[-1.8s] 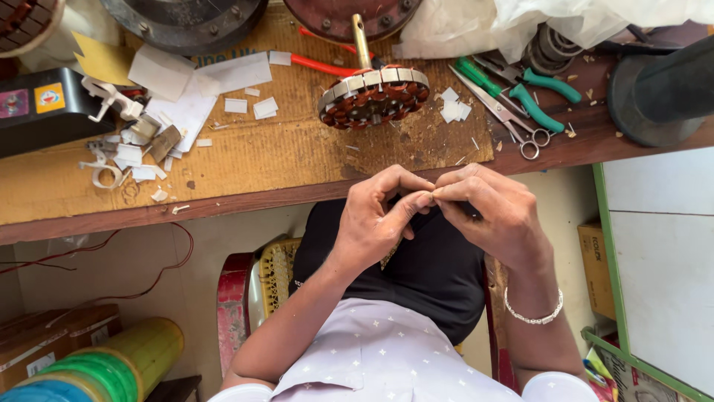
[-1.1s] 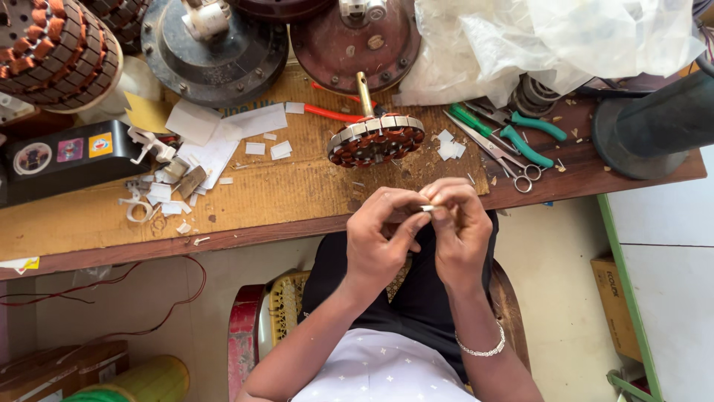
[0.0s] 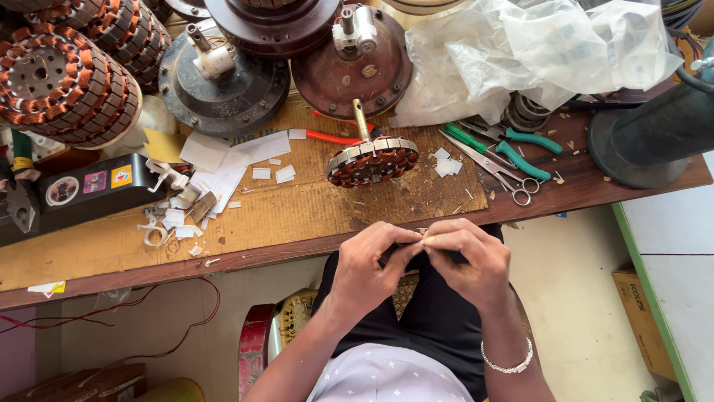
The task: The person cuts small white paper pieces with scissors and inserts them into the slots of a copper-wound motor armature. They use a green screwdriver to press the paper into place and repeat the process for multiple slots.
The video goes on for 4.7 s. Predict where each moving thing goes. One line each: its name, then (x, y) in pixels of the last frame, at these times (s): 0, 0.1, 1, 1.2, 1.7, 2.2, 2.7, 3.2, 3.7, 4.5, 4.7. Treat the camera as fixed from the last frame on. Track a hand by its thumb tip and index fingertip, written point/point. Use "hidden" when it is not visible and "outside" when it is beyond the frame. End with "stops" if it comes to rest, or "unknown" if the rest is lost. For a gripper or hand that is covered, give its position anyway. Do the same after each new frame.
small white paper piece: (424, 240) (426, 252) (416, 240) (418, 242) (433, 281) (432, 275) (433, 175) (396, 155) (392, 149) stops
left hand: (416, 248)/(414, 237) (420, 258)/(420, 249) (412, 242)/(409, 240) (410, 246)/(406, 237) (432, 301)/(430, 272) (428, 276)/(413, 271) (366, 195)/(352, 168) (387, 165)/(382, 131) (387, 163)/(390, 126) (380, 158)/(387, 130) (386, 157)/(388, 129)
right hand: (423, 242)/(433, 239) (421, 251)/(434, 249) (420, 243)/(423, 236) (420, 247)/(425, 237) (443, 273)/(446, 267) (439, 269)/(432, 266) (432, 175)/(445, 171) (406, 155)/(397, 150) (396, 150)/(399, 142) (389, 148)/(391, 141) (393, 150)/(398, 145)

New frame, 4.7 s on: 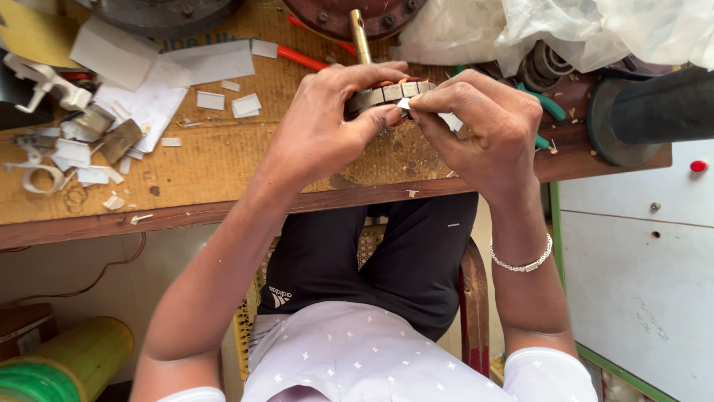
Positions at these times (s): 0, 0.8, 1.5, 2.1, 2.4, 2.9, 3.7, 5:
copper-wound motor armature with shaft: (386, 97) (402, 88) (375, 139) (377, 149) (378, 149) (379, 145) (387, 108) (413, 135)
small white paper piece: (404, 104) (415, 97) (386, 158) (390, 171) (391, 176) hidden hidden hidden
left hand: (399, 112)/(406, 70) (414, 107)/(411, 68) (399, 171)/(373, 115) (395, 177)/(375, 140) (396, 178)/(376, 146) (400, 175)/(380, 148) (381, 130)/(380, 87) (422, 153)/(422, 139)
right hand: (410, 103)/(423, 99) (429, 98)/(421, 88) (393, 168)/(401, 114) (387, 176)/(399, 134) (391, 178)/(403, 141) (393, 174)/(406, 141) (400, 138)/(435, 95) (555, 171)/(560, 160)

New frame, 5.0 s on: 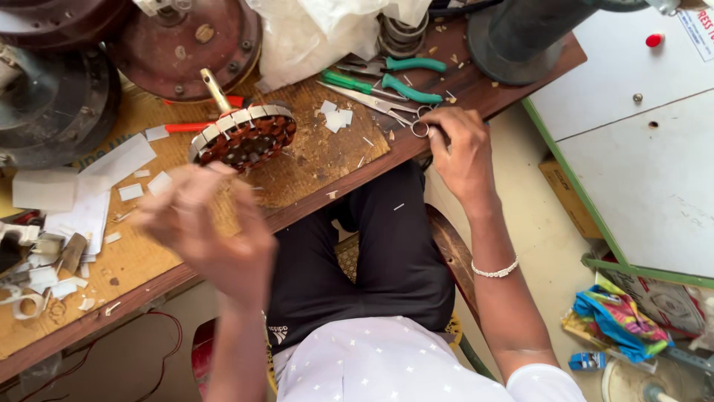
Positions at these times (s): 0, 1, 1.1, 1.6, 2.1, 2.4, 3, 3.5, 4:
steel scissors: (383, 106) (391, 158) (398, 176) (332, 229) (301, 275) (288, 280) (304, 262) (309, 277) (368, 278)
small white paper piece: hidden (348, 223) (320, 241) (308, 305) (301, 316) (296, 324) (285, 341) (278, 317) (270, 286)
left hand: (252, 181)/(234, 172) (343, 223)/(343, 218) (320, 242)/(312, 238) (319, 290)/(315, 283) (322, 329)/(327, 314) (294, 326)/(297, 313) (284, 344)/(287, 332) (279, 317)/(281, 306) (281, 292)/(276, 281)
right hand: (433, 127)/(430, 116) (435, 197)/(437, 165) (433, 224)/(430, 191) (358, 291)/(346, 271) (342, 331)/(324, 300) (332, 336)/(317, 299) (339, 319)/(323, 300) (351, 349)/(338, 316) (397, 330)/(389, 300)

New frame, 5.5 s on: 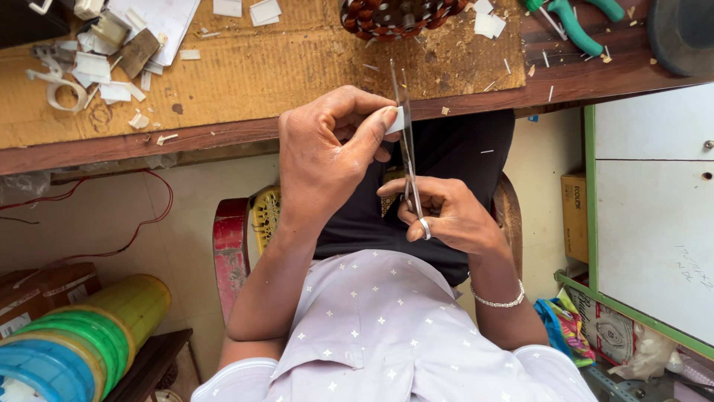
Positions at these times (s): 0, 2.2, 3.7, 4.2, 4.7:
steel scissors: (408, 162) (582, 7) stops
small white paper piece: (395, 119) (391, 153) (413, 128) (416, 119) (465, 126)
left hand: (388, 107)/(394, 108) (384, 163)/(392, 151) (403, 127)/(405, 125) (415, 118)/(411, 117) (461, 132)/(464, 120)
right hand: (403, 240)/(383, 194) (564, 27)/(565, 16) (421, 135)/(427, 127) (420, 116)/(420, 106) (471, 127)/(474, 110)

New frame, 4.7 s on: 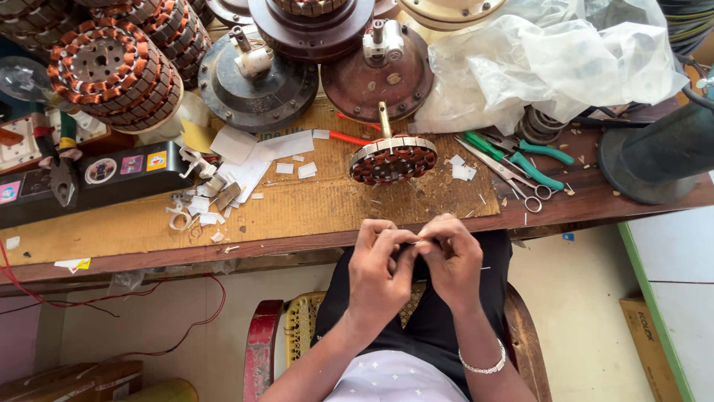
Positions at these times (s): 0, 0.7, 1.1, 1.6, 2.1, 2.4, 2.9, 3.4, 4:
small white paper piece: (415, 243) (402, 254) (397, 259) (390, 245) (397, 236) (390, 236) (406, 249) (426, 151) (411, 149)
left hand: (413, 248)/(411, 239) (397, 259)/(395, 254) (390, 264)/(394, 257) (381, 246)/(382, 241) (387, 236)/(388, 229) (384, 240)/(384, 228) (404, 250)/(399, 241) (399, 178)/(384, 143) (409, 164)/(404, 129)
right hand: (418, 244)/(424, 234) (404, 258)/(409, 249) (402, 267)/(403, 259) (395, 251)/(397, 240) (400, 237)/(402, 230) (394, 242)/(394, 234) (416, 246)/(416, 244) (428, 150)/(433, 145) (419, 149)/(419, 142)

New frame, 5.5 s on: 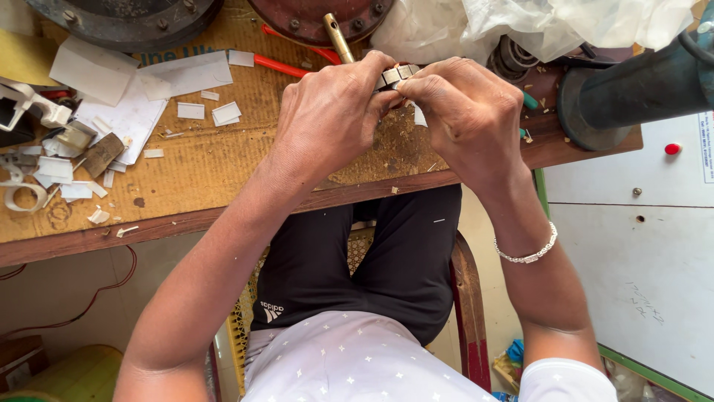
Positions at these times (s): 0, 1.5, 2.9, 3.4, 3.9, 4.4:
copper-wound motor armature with shaft: (388, 83) (379, 129) (375, 141) stops
small white paper piece: hidden (394, 141) (385, 154) (397, 163) (398, 170) hidden
left hand: (396, 98)/(381, 70) (392, 154)/(385, 100) (394, 165)/(370, 118) (401, 166)/(377, 131) (401, 173)/(376, 142) (394, 163)/(371, 138)
right hand: (414, 92)/(407, 84) (393, 157)/(399, 97) (388, 163)/(391, 115) (398, 168)/(402, 124) (398, 169)/(401, 133) (391, 163)/(398, 125)

